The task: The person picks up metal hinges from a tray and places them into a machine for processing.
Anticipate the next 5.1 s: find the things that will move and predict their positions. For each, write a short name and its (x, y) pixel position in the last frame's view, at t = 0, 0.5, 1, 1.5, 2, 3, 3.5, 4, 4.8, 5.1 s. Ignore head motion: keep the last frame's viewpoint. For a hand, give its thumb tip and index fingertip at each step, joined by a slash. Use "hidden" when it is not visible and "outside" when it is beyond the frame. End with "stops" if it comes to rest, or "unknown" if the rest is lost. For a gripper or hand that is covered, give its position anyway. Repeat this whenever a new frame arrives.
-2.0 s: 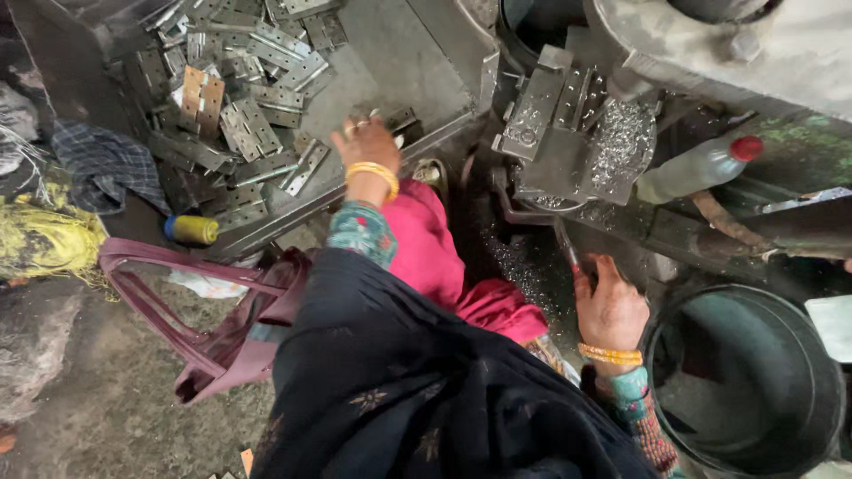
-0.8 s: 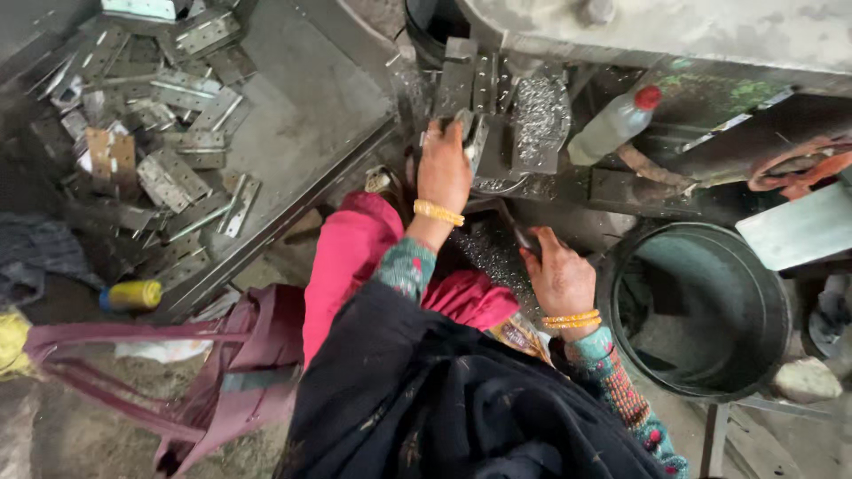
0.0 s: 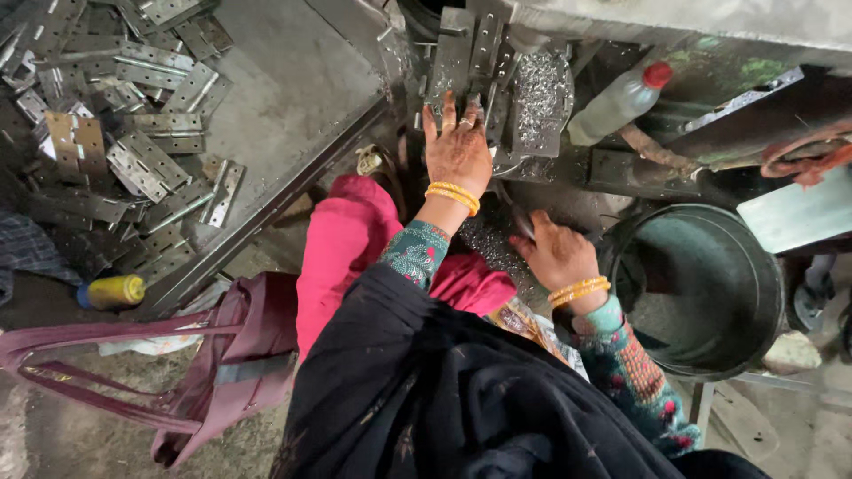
bent metal lever handle: (515, 213) (512, 218) (510, 230) (512, 236) (519, 209) (516, 239) (517, 246) (514, 232) (512, 238) (511, 226)
steel hinge with holes: (474, 109) (473, 101) (477, 85) (484, 67) (458, 141) (482, 108) (479, 112) (481, 101) (472, 82) (481, 79)
left hand: (481, 145)/(475, 113) (482, 128)/(479, 108) (488, 116)/(485, 98) (489, 94)/(485, 66) (478, 169)/(484, 153) (482, 134)/(479, 117) (481, 127)/(479, 103) (483, 122)/(476, 113) (479, 93)/(471, 69) (298, 184)/(293, 178)
right hand: (518, 243)/(539, 224) (524, 252)/(541, 232) (521, 256)/(532, 238) (510, 261)/(525, 250) (532, 210)/(547, 196) (509, 261)/(526, 253) (520, 266)/(531, 248) (519, 265)/(537, 243) (512, 265)/(526, 254) (532, 251)/(542, 237)

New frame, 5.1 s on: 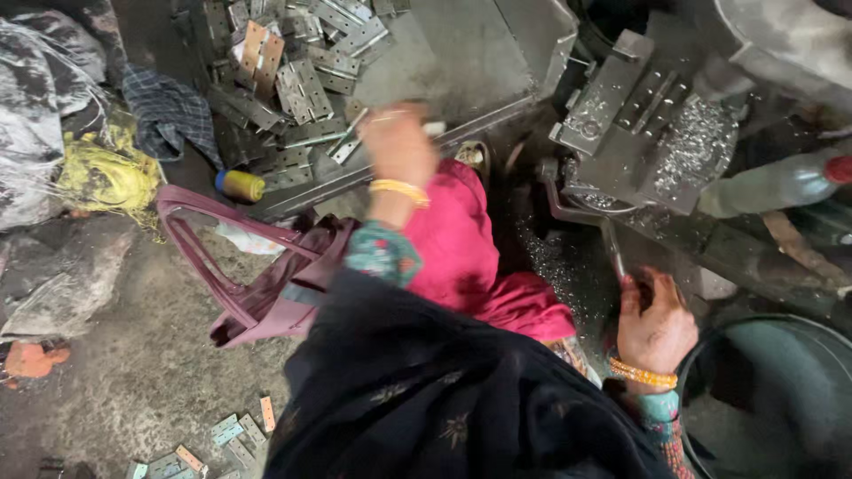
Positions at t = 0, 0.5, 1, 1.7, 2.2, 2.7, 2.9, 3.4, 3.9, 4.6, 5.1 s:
bent metal lever handle: (614, 250) (613, 249) (612, 247) (624, 255) (614, 277) (601, 239) (600, 247) (589, 260) (587, 260) (605, 244) (620, 242)
steel hinge with holes: (314, 134) (314, 134) (327, 113) (658, 234) (628, 199) (624, 135) (626, 121) (626, 120) (632, 110) (642, 99) (641, 118)
folded steel hinge: (349, 136) (445, 106) (438, 100) stops
left hand: (418, 141)/(415, 135) (447, 109)/(439, 98) (348, 126)/(351, 120) (654, 252)/(658, 226) (614, 182)/(617, 171) (596, 168)/(601, 138) (602, 163)/(603, 135) (602, 157)/(607, 126) (611, 145)/(615, 114) (622, 128)/(636, 101) (610, 181)/(614, 136)
right hand: (628, 282)/(644, 272) (629, 273)/(639, 268) (627, 276)/(643, 268) (646, 274)/(661, 246) (656, 255)/(680, 227) (590, 277)/(620, 254) (583, 283)/(610, 259) (581, 284)/(602, 278) (579, 292)/(602, 276) (597, 285)/(627, 270) (626, 257)/(648, 245)

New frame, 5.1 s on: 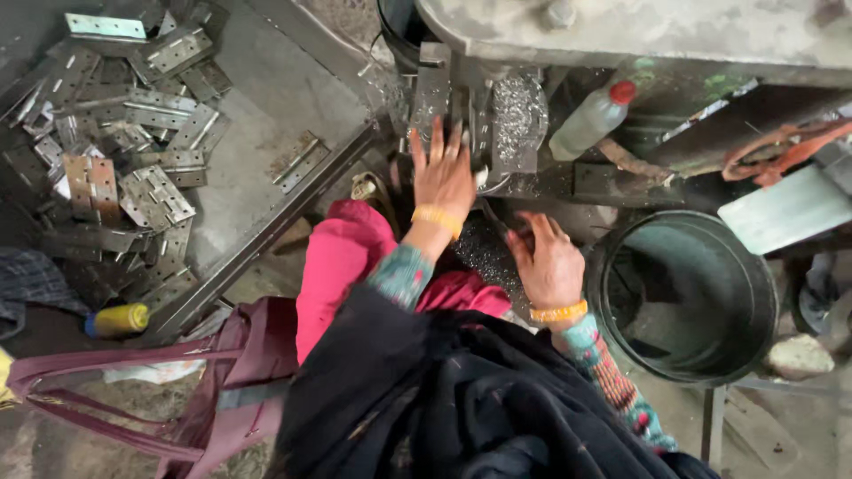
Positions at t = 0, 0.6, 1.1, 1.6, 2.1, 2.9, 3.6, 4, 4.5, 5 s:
bent metal lever handle: (498, 226) (497, 226) (503, 247) (498, 250) (502, 252) (504, 224) (500, 250) (500, 250) (503, 251) (502, 234)
steel hinge with holes: (461, 122) (461, 136) (466, 122) (461, 128) (463, 132) (460, 127) (463, 113) (465, 98) (466, 86) (450, 96)
left hand: (476, 176)/(463, 138) (468, 163)/(463, 137) (474, 149)/(465, 123) (467, 153)/(460, 137) (462, 159)/(457, 139) (461, 157)/(453, 136) (461, 144)/(458, 127) (462, 136)/(459, 114) (469, 127)/(465, 108) (309, 194)/(271, 162)
right hand: (512, 236)/(524, 218) (508, 235)/(525, 217) (505, 272)/(525, 245) (502, 269)/(519, 260) (503, 275)/(520, 259) (510, 251)/(530, 238) (504, 274)/(521, 250) (500, 275)/(520, 258) (505, 280)/(522, 270) (518, 230)/(527, 226)

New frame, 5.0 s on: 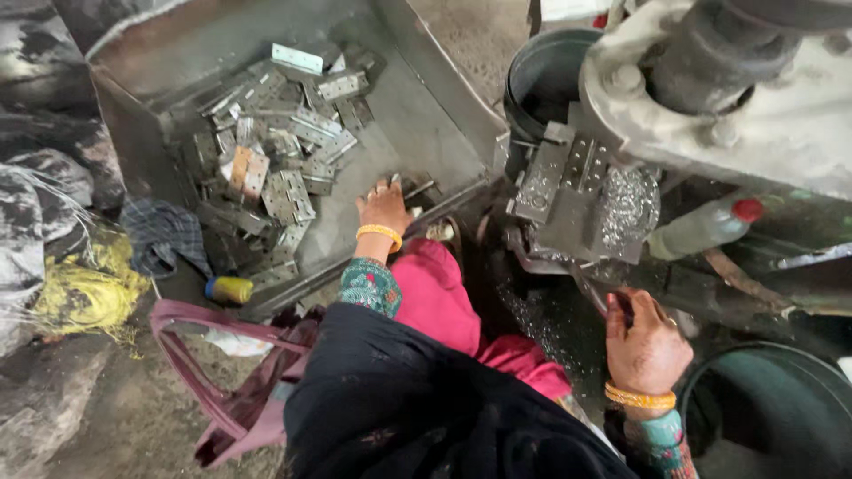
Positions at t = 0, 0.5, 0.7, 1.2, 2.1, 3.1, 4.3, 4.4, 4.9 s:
bent metal lever handle: (595, 295) (594, 290) (601, 294) (601, 294) (599, 278) (591, 295) (588, 304) (577, 324) (571, 320)
folded steel hinge: (415, 193) (418, 185) (416, 181) (413, 180) (417, 171) (480, 186) (584, 187) (585, 188) (582, 177)
left hand: (416, 212)/(395, 177) (408, 184)/(404, 178) (409, 189)/(402, 174) (425, 193)/(404, 166) (422, 186)/(396, 172) (450, 203)/(450, 189) (572, 215)/(571, 195) stops
right hand: (613, 296)/(621, 295) (609, 302)/(615, 282) (616, 325)/(622, 291) (543, 302)/(555, 272) (609, 298)/(623, 278) (584, 323)/(597, 310) (581, 341)/(601, 328) (571, 347)/(589, 339) (562, 343)/(579, 341)

